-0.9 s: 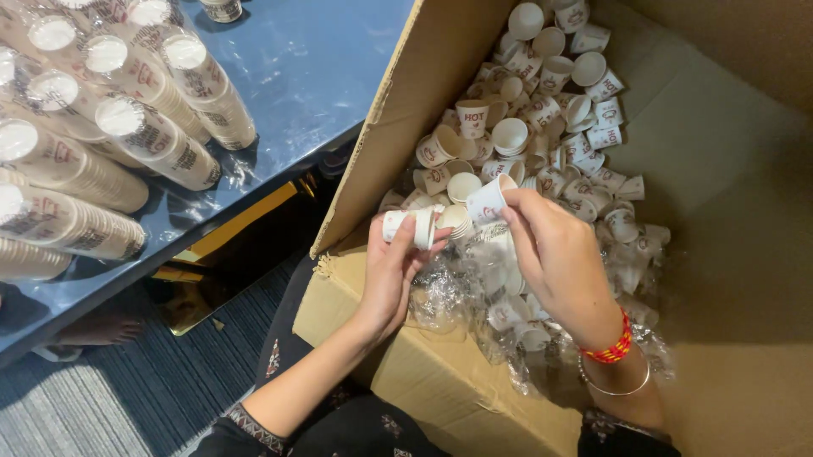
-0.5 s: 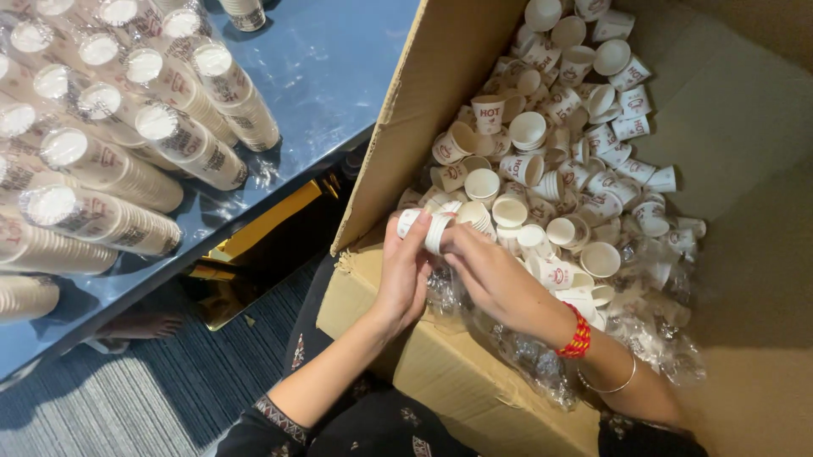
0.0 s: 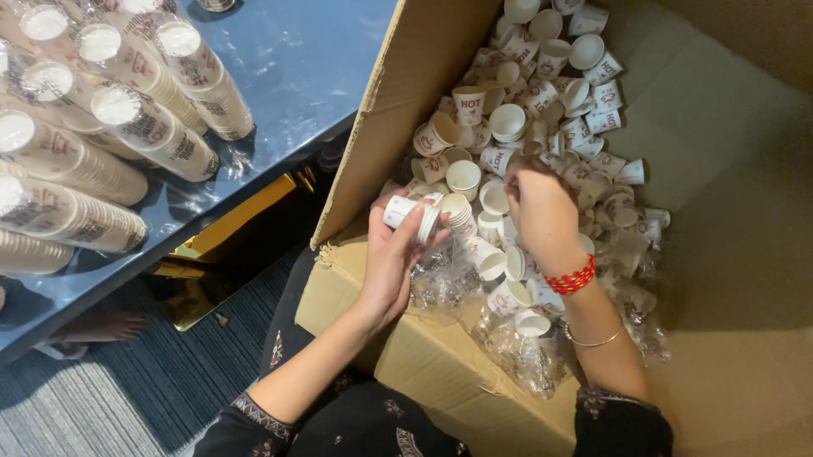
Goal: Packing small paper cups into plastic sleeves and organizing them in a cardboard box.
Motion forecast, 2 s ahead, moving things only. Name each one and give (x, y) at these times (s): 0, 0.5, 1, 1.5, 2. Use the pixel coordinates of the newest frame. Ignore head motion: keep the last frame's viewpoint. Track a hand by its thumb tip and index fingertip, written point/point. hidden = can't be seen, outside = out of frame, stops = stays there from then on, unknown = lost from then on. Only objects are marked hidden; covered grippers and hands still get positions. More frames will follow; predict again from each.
stack of nested white paper cups: (410, 217) (409, 210) (415, 219) (434, 220) (431, 214)
small white printed paper cup: (495, 198) (496, 194) (496, 191) (539, 160) (506, 186)
left hand: (413, 210)/(408, 193) (409, 205)/(402, 186) (423, 217)/(406, 190) (436, 220)/(428, 190) (422, 212)/(421, 185)
right hand: (508, 191)/(509, 182) (489, 192)/(490, 182) (495, 189)/(501, 183) (535, 178)/(545, 172) (510, 205)/(521, 204)

